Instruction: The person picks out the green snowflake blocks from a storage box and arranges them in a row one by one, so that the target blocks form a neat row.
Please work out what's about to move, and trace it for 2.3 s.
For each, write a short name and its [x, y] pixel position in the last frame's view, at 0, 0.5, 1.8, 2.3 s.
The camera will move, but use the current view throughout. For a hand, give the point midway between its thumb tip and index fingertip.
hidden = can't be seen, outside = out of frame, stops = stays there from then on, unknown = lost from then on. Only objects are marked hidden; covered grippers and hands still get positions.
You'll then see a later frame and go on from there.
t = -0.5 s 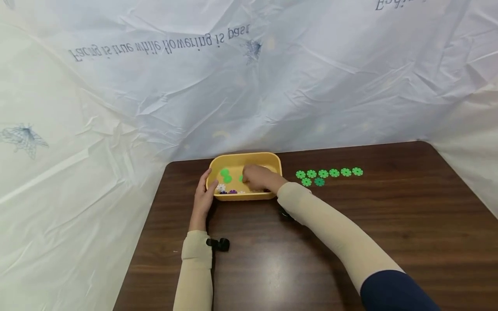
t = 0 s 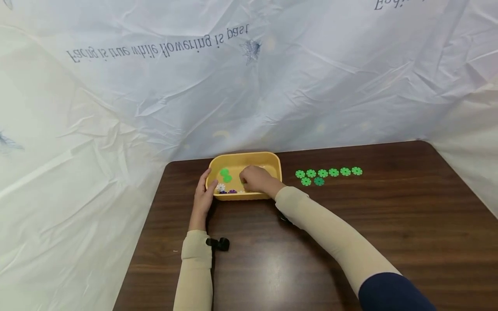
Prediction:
light green snowflake block: [244, 181] [244, 182] [288, 172] [312, 174]
right hand: [249, 184] [241, 182] [284, 173] [309, 174]

